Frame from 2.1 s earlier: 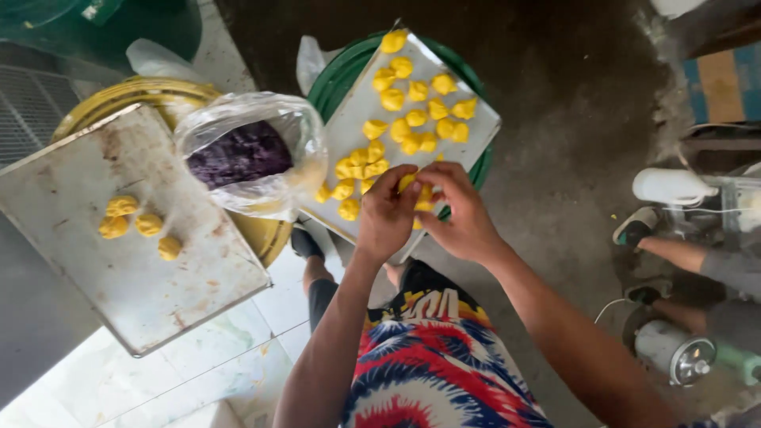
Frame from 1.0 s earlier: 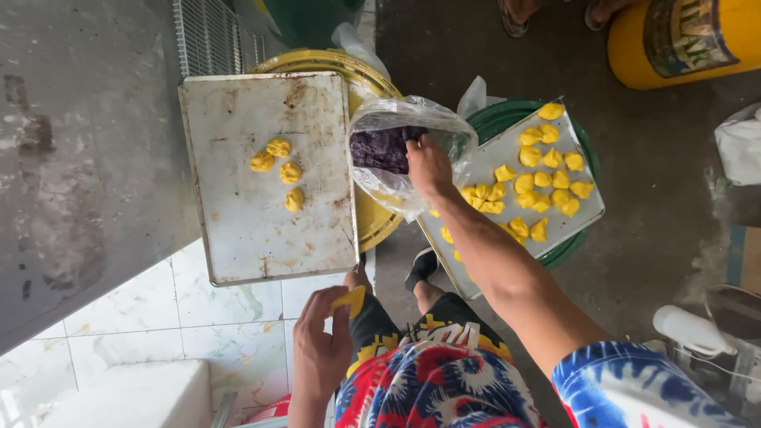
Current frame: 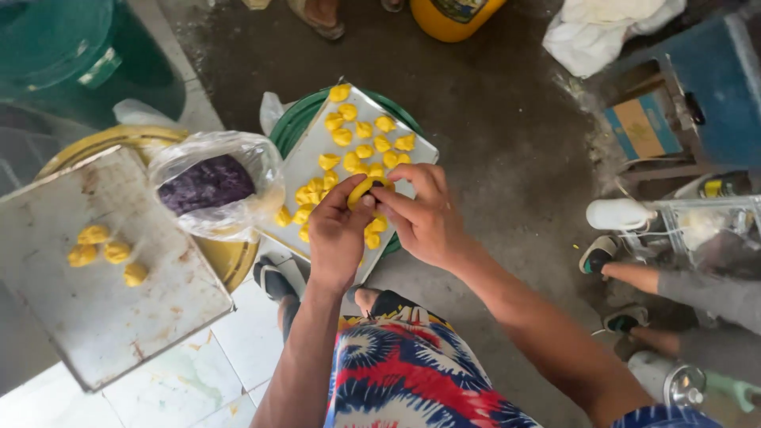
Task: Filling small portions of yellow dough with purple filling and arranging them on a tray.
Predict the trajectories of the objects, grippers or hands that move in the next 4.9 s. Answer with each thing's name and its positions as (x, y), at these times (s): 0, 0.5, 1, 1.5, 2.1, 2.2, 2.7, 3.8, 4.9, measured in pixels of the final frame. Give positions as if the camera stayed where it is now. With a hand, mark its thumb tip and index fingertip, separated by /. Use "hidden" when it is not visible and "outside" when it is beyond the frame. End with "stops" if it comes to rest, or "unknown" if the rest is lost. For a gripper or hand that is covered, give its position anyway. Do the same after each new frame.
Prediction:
yellow dough piece: (366, 191) (217, 248) (225, 245) (369, 264) (302, 300) (258, 319) hidden (110, 226) (110, 226)
yellow dough piece: (328, 162) (328, 162) (328, 162) (328, 162) (328, 162) (328, 162) (328, 162) (325, 167) (240, 295)
pinch of purple filling: (375, 190) (230, 251) hidden hidden hidden hidden hidden hidden hidden
left hand: (366, 202)/(359, 178) (239, 259)/(226, 227) (241, 254)/(231, 229) (366, 272)/(362, 256) (325, 303)/(307, 274) (281, 320)/(278, 291) (146, 277)/(144, 256) (271, 323)/(262, 304) (250, 307)/(249, 302)
right hand: (379, 205)/(370, 193) (234, 251)/(219, 250) (255, 268)/(230, 243) (380, 283)/(363, 265) (323, 308)/(305, 310) (274, 318)/(260, 328) (284, 277)/(282, 270) (333, 177)/(329, 161) (275, 237)/(272, 226)

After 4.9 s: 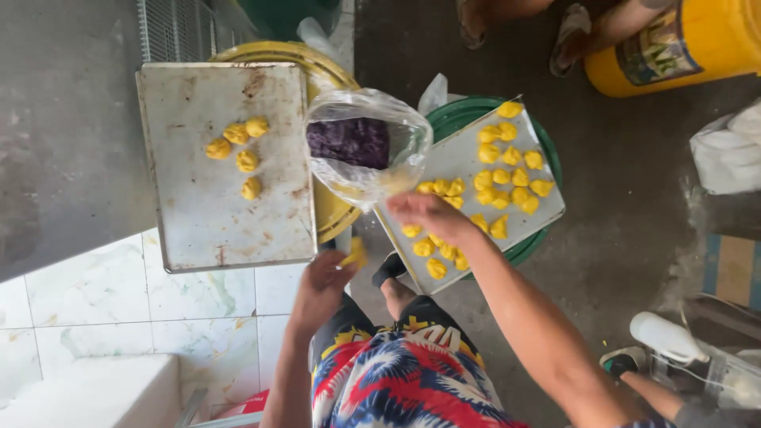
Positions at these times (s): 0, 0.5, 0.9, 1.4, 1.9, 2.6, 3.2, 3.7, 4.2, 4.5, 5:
yellow dough piece: (354, 253) (209, 308) (353, 187) (534, 232) (529, 273) (557, 290) (579, 304) (588, 312) (416, 262) (225, 197) (197, 171)
yellow dough piece: hidden hidden hidden (446, 175) (446, 175) (446, 175) (446, 175) (446, 175) (446, 175) (446, 175) (429, 190)
pinch of purple filling: hidden hidden (397, 167) (533, 239) (530, 274) hidden hidden hidden hidden hidden hidden
left hand: (354, 267)/(352, 260) (212, 319)/(207, 294) (349, 194)/(355, 180) (516, 241)/(525, 218) (521, 278)/(533, 248) (544, 307)/(543, 279) (579, 314)/(585, 295) (547, 321)/(582, 288) (416, 276)/(414, 256) (224, 208)/(218, 190) (238, 239)/(220, 209)
right hand: (397, 209)/(394, 195) (367, 147)/(362, 137) (406, 171)/(402, 155) (545, 262)/(545, 242) (549, 293)/(537, 249) (576, 307)/(570, 294) (587, 312)/(587, 305) (585, 317)/(597, 308) (421, 273)/(425, 251) (387, 203)/(381, 193) (429, 199)/(433, 187)

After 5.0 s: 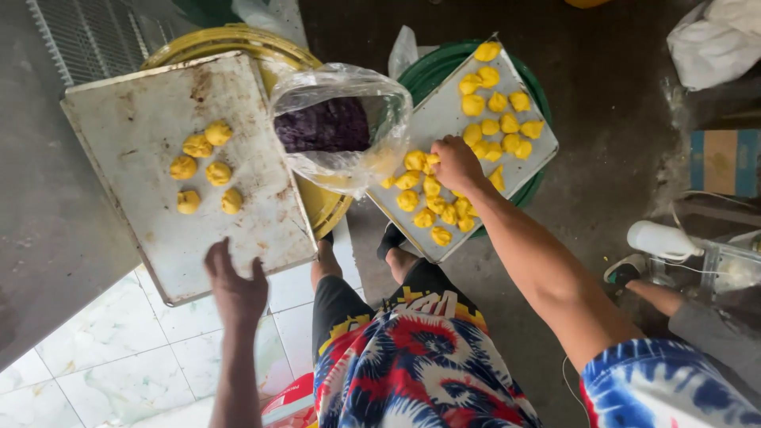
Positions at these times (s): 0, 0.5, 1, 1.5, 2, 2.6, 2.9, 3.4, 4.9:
filled yellow dough ball: (183, 168) (183, 168) (183, 168) (183, 168) (183, 168) (183, 168) (183, 168) (186, 164) (138, 104)
yellow dough piece: (189, 201) (189, 201) (189, 201) (189, 201) (189, 201) (161, 194) (90, 124) (77, 104) (77, 104)
yellow dough piece: (433, 159) (533, 186) (558, 183) (585, 179) (393, 215) (402, 220) (408, 227) (414, 228) (429, 239)
left hand: (260, 260)/(233, 235) (531, 199)/(532, 173) (498, 182)/(502, 183) (486, 191)/(505, 169) (378, 227)/(377, 212) (187, 200)/(167, 188) (125, 142)/(100, 121) (203, 176)/(182, 154) (144, 114)/(107, 81)
right hand: (435, 169)/(437, 156) (539, 185)/(540, 180) (590, 174)/(586, 171) (613, 179)/(613, 170) (385, 227)/(380, 212) (395, 218)/(393, 210) (398, 228)/(397, 223) (403, 227)/(403, 222) (416, 244)/(416, 236)

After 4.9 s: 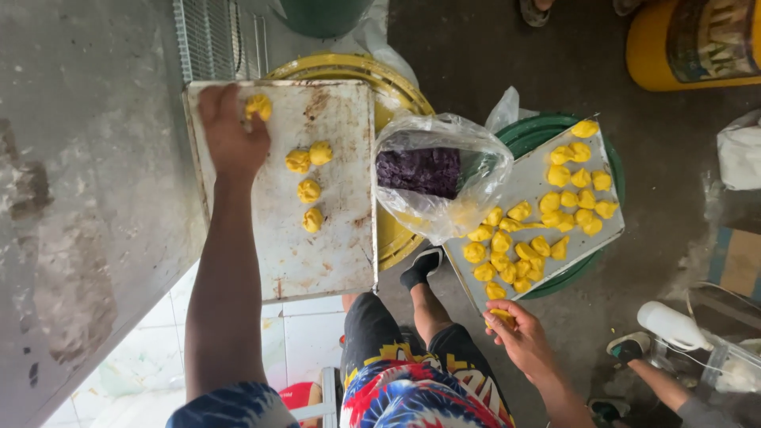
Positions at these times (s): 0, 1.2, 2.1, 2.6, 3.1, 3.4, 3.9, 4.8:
filled yellow dough ball: (258, 108) (249, 104) (238, 109) stops
filled yellow dough ball: (298, 160) (298, 160) (287, 132) (280, 112) (266, 110) stops
yellow dough piece: (320, 153) (320, 153) (320, 153) (320, 153) (320, 153) (304, 113) (291, 113) (291, 113)
left hand: (258, 119)/(238, 80) (243, 113)/(243, 93) (310, 167)/(307, 140) (281, 122)/(275, 101) (327, 159)/(322, 131) (306, 126)/(305, 104) (315, 136)/(285, 103) (335, 142)/(313, 107)

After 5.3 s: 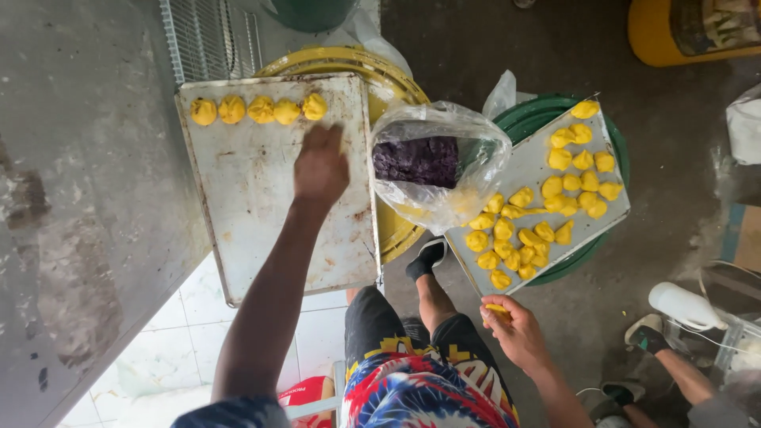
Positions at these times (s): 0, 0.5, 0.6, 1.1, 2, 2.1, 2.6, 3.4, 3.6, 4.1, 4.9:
filled yellow dough ball: (340, 143) (335, 123) (334, 119) (330, 101) stops
yellow dough piece: (496, 308) (497, 318) (494, 313) (528, 299) (438, 341) (416, 354) (388, 317) (564, 265) (536, 269) (546, 311) (616, 368)
pinch of purple filling: hidden hidden hidden hidden hidden hidden (451, 170) (633, 320) (594, 320) (613, 375) hidden
left hand: (338, 158)/(342, 127) (334, 111)/(332, 93) (344, 115)/(333, 77) (528, 320)/(522, 295) (472, 367)/(460, 357) (444, 375)/(436, 363) (400, 330)/(397, 316) (611, 324)/(615, 300) (587, 330)/(584, 304) (603, 386)/(616, 329) outside
right hand: (484, 315)/(483, 305) (485, 320)/(483, 309) (483, 320)/(481, 310) (535, 323)/(538, 285) (470, 214)/(479, 191) (446, 188)/(458, 165) (451, 168)/(453, 160) (647, 344)/(643, 328) (588, 328)/(617, 321) (621, 382)/(637, 362) outside

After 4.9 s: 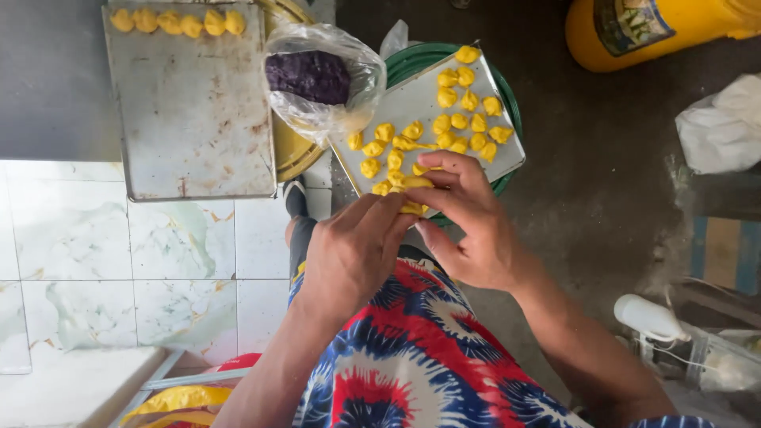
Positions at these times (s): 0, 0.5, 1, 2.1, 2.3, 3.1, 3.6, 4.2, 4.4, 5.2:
yellow dough piece: (413, 206) (288, 167) (220, 127) (236, 38) stops
yellow dough piece: (413, 130) (413, 130) (413, 130) (413, 130) (403, 132) (326, 175) (199, 160) (207, 157) (227, 156) (432, 145)
pinch of purple filling: hidden hidden hidden hidden hidden hidden hidden (330, 111) (331, 109) (426, 159)
left hand: (410, 215)/(404, 197) (259, 158)/(251, 140) (184, 106)/(180, 88) (346, 196)/(339, 198) (382, 222)/(374, 223) (320, 191)/(327, 169) (205, 183)/(208, 172) (213, 179)/(221, 164) (239, 171)/(244, 165) (426, 174)/(435, 146)
right hand: (416, 220)/(402, 195) (237, 158)/(220, 133) (172, 97)/(158, 87) (394, 159)/(397, 149) (400, 144)/(406, 126) (327, 186)/(329, 175) (314, 114)/(330, 99) (325, 115)/(332, 107) (325, 113)/(335, 105) (436, 168)/(428, 146)

